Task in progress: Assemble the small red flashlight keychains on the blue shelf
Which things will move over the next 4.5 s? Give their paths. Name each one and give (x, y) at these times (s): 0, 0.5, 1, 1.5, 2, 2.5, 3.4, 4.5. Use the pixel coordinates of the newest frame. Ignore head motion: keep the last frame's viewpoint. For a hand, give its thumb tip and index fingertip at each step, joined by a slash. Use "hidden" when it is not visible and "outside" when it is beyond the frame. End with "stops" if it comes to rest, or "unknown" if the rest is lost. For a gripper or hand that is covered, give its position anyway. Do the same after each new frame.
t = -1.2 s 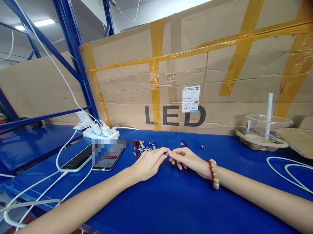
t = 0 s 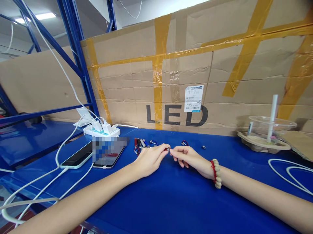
left hand: (167, 151)/(170, 149) (166, 150)/(168, 148) (167, 151)/(170, 149) (166, 150)/(168, 148) (166, 150)/(168, 148) (166, 149)/(167, 147) (168, 154)/(167, 157) (168, 152)/(169, 153)
right hand: (169, 151)/(174, 159) (168, 153)/(169, 156) (168, 153)/(169, 157) (168, 151)/(168, 151) (168, 153)/(168, 157) (168, 150)/(168, 150) (169, 149)/(172, 155) (168, 149)/(169, 151)

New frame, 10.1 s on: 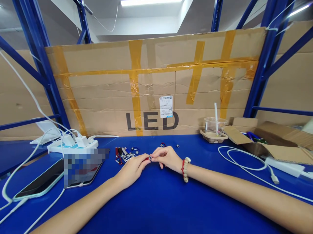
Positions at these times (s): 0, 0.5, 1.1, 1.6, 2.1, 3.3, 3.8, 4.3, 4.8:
left hand: (150, 159)/(151, 163) (150, 160)/(153, 162) (150, 161)/(153, 163) (151, 161)/(153, 161) (151, 160)/(154, 158) (149, 158)/(151, 163) (151, 163)/(154, 165) (151, 161)/(153, 162) (152, 159)/(155, 159)
right hand: (151, 160)/(151, 159) (150, 160)/(151, 160) (150, 162)/(153, 162) (149, 159)/(154, 161) (148, 157)/(156, 160) (151, 158)/(152, 157) (150, 164)/(154, 163) (150, 159)/(154, 162) (149, 157)/(158, 159)

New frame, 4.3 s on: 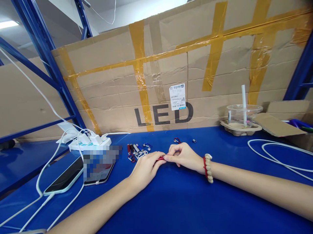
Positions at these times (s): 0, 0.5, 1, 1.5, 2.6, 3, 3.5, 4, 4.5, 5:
small red flashlight body: (160, 159) (161, 157) (159, 156) (158, 153) (159, 154) (158, 153) (160, 154) (159, 156) (160, 157) (160, 158)
left hand: (165, 159)/(167, 160) (165, 158)/(168, 157) (165, 156)/(167, 157) (161, 153)/(164, 156) (163, 154)/(163, 161) (161, 154)/(163, 152) (163, 154)/(164, 159) (161, 156)/(164, 157) (161, 159)/(165, 157) (162, 159)/(166, 157)
right hand: (163, 158)/(169, 161) (162, 156)/(172, 157) (162, 153)/(170, 159) (163, 152)/(162, 150) (163, 153)/(160, 151) (163, 152)/(162, 151) (163, 156)/(164, 154) (164, 157)/(166, 157) (163, 160)/(168, 160) (162, 158)/(170, 159)

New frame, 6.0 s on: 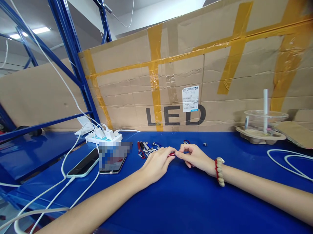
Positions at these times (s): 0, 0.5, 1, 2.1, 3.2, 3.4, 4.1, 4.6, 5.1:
left hand: (174, 156)/(177, 154) (172, 153)/(174, 151) (172, 152)/(174, 152) (175, 158)/(172, 161) (171, 151)/(174, 152) (172, 153)/(174, 154) (174, 159)/(174, 160) (173, 158)/(173, 161) (174, 153)/(174, 152)
right hand: (173, 155)/(181, 156) (173, 154)/(177, 155) (174, 151)/(171, 147) (174, 157)/(181, 159) (176, 152)/(173, 149) (176, 154)/(175, 153) (175, 160)/(179, 160) (170, 159)/(173, 158) (173, 150)/(171, 149)

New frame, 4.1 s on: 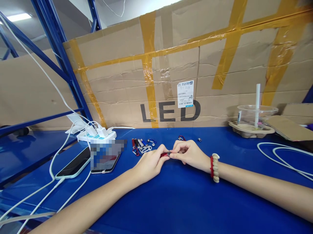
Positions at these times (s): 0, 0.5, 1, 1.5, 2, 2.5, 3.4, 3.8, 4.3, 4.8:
small red flashlight body: (164, 155) (162, 155) (163, 150) (161, 148) (160, 150) (159, 149) (161, 149) (162, 149) (164, 150) (162, 148)
small silver flashlight end cap: (169, 153) hidden hidden hidden hidden (169, 145) (169, 144) (168, 147) (169, 150) (168, 146)
left hand: (168, 156)/(168, 157) (167, 155)/(167, 157) (168, 150)/(168, 149) (166, 149)/(165, 147) (167, 149)/(164, 147) (166, 147)/(164, 146) (169, 149)/(167, 147) (170, 148)/(169, 148) (168, 152)/(171, 149) (167, 147)/(170, 148)
right hand: (168, 157)/(173, 157) (164, 156)/(167, 154) (167, 147)/(166, 146) (169, 143)/(170, 145) (172, 138)/(169, 142) (169, 142)/(166, 142) (170, 143)/(168, 143) (170, 146)/(168, 146) (168, 148)/(170, 151) (168, 147)/(168, 145)

